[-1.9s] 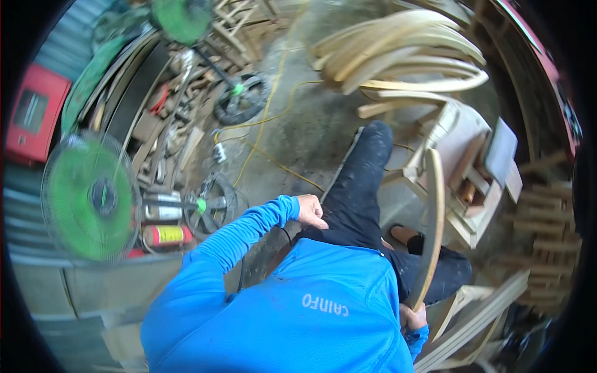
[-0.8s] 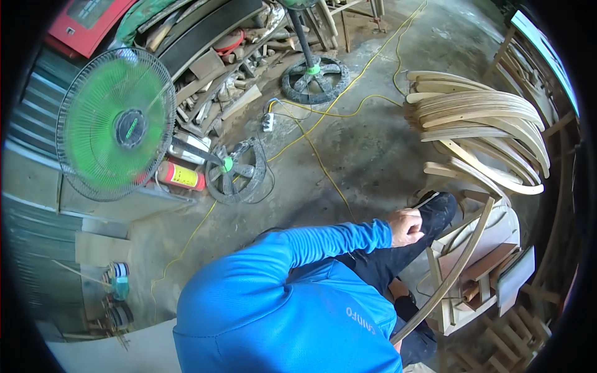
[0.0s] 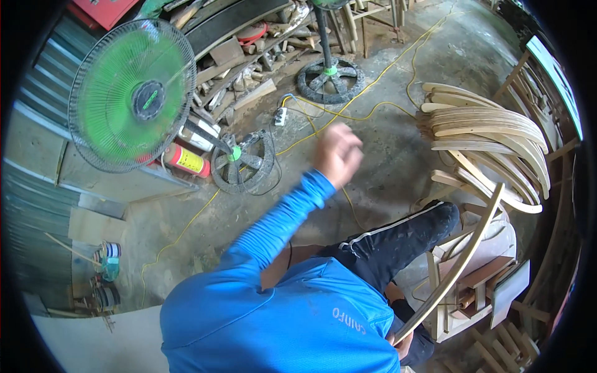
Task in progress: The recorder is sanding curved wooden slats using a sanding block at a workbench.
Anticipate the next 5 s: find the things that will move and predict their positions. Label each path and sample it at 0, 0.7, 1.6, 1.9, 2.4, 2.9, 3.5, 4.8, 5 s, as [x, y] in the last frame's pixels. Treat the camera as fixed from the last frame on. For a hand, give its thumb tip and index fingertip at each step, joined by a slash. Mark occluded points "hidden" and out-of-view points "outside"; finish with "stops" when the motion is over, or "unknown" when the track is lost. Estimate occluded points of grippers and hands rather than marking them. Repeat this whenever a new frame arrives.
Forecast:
curved wooden slat: [453, 274] [467, 234] [431, 257] [435, 282] [420, 251] [391, 240] [418, 254] [363, 60] [364, 79]
left hand: [352, 155]/[352, 147] [82, 85]/[60, 86] [89, 105]/[63, 104] [115, 65]/[88, 60] [171, 81]/[146, 62] [79, 129]/[60, 122] [128, 99]/[109, 86] [87, 220]/[74, 213] [88, 214]/[76, 212]
right hand: [396, 332]/[413, 325] [421, 302]/[436, 288] [394, 322]/[417, 298] [390, 343]/[412, 316] [384, 332]/[402, 301] [378, 304]/[392, 269] [379, 318]/[396, 292] [349, 69]/[349, 40] [358, 93]/[357, 61]

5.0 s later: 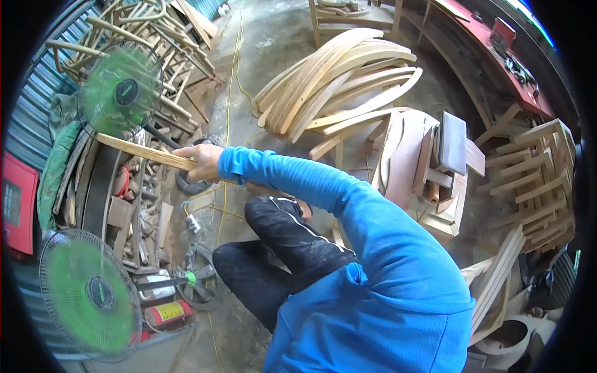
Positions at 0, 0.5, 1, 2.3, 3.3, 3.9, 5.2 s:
curved wooden slat: [191, 165] [261, 224] [266, 225] [275, 216] [275, 217] [282, 215] [362, 255]
green pedestal fan: [101, 294] [101, 294] [98, 294] [87, 290] [95, 296] [93, 292] [90, 298]
left hand: outside [70, 327]/[55, 329] [53, 289]/[40, 293] [70, 338]/[78, 367] [94, 348]/[103, 361] [97, 344]/[107, 359] [268, 177]/[290, 172]
right hand: [195, 179]/[179, 157] [281, 237]/[257, 216] [296, 239]/[275, 219] [299, 236]/[282, 210] [296, 234]/[279, 210] [303, 237]/[288, 211] [435, 308]/[439, 283]

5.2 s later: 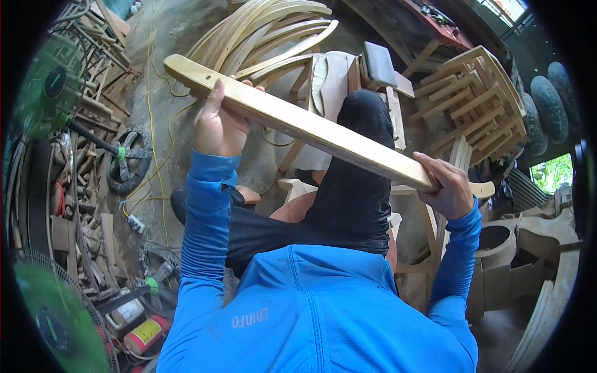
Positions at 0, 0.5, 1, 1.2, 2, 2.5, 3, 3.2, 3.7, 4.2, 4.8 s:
curved wooden slat: [331, 138] [292, 151] [358, 140] [377, 138] [391, 163] [389, 149] [385, 126] [386, 148] [385, 116] [385, 150] [383, 100]
left hand: [213, 85]/[235, 79] [179, 133]/[193, 122] [264, 65]/[271, 63] [320, 54]/[316, 54] [391, 89]/[385, 69] [382, 79]/[377, 61] [374, 58]/[371, 42] [381, 87]/[379, 67] [373, 53]/[370, 38] [380, 91]/[375, 70] [375, 43]/[370, 30]
right hand: [423, 187]/[417, 153] [409, 177]/[396, 152] [426, 194]/[428, 170] [428, 208]/[433, 188] [395, 237]/[410, 225] [400, 225]/[413, 207] [405, 209]/[415, 188] [401, 252]/[412, 232] [405, 197]/[416, 174] [400, 249]/[411, 229] [400, 171]/[408, 146]

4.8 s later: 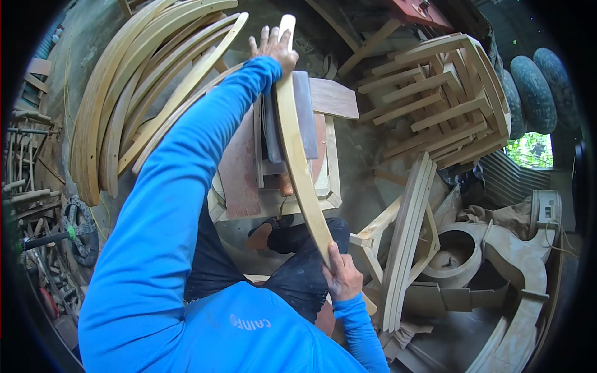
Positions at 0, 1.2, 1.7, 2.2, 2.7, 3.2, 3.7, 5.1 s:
curved wooden slat: [299, 173] [306, 184] [303, 134] [303, 188] [297, 129] [287, 83] [283, 58] [305, 147]
left hand: [292, 52]/[286, 29] [301, 113]/[293, 80] [298, 73]/[288, 45] [299, 123]/[288, 90] [294, 64]/[284, 39] [287, 29]/[280, 13] [290, 19]/[283, 2] [316, 151]/[305, 112]
right hand: [324, 267]/[334, 242] [325, 270]/[334, 248] [309, 195]/[320, 165] [329, 282]/[334, 267] [335, 252]/[335, 234] [320, 203]/[319, 180] [300, 145]/[297, 119] [321, 273]/[321, 260]

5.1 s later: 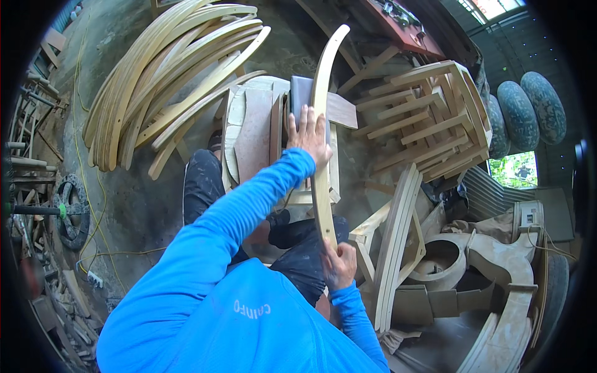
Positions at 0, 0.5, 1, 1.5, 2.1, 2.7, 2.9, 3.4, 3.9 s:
curved wooden slat: [318, 140] [310, 91] [304, 45] [302, 55] [312, 146] [305, 198] [309, 162] [309, 100] [302, 162]
left hand: [326, 146]/[319, 113] [317, 74]/[312, 50] [316, 36]/[309, 20] [310, 40]/[305, 22] [317, 138]/[313, 106] [312, 143]/[310, 111] [312, 104]/[311, 78] [315, 44]/[315, 27] [303, 76]/[301, 53]
right hand: [324, 256]/[326, 240] [314, 169]/[315, 148] [306, 103]/[309, 85] [306, 108]/[307, 89] [325, 249]/[339, 222] [337, 327]/[344, 309] [337, 300]/[349, 281] [326, 195]/[344, 170] [337, 282]/[345, 265]

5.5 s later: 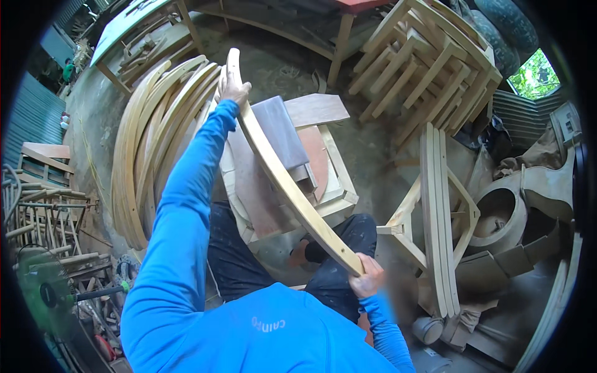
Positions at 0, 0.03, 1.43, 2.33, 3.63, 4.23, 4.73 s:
curved wooden slat: [274, 170] [274, 173] [293, 124] [354, 206] [363, 211] [361, 231] [362, 221]
left hand: [247, 83]/[229, 68] [246, 86]/[226, 71] [266, 77]/[256, 68] [338, 161]/[325, 134] [353, 170]/[340, 135] [320, 153]/[291, 127] [301, 121]/[274, 97]
right hand: [357, 270]/[358, 258] [353, 274]/[356, 262] [316, 185]/[323, 153] [376, 338]/[396, 318] [377, 317]/[386, 295] [375, 343]/[380, 331] [388, 315]/[384, 306]

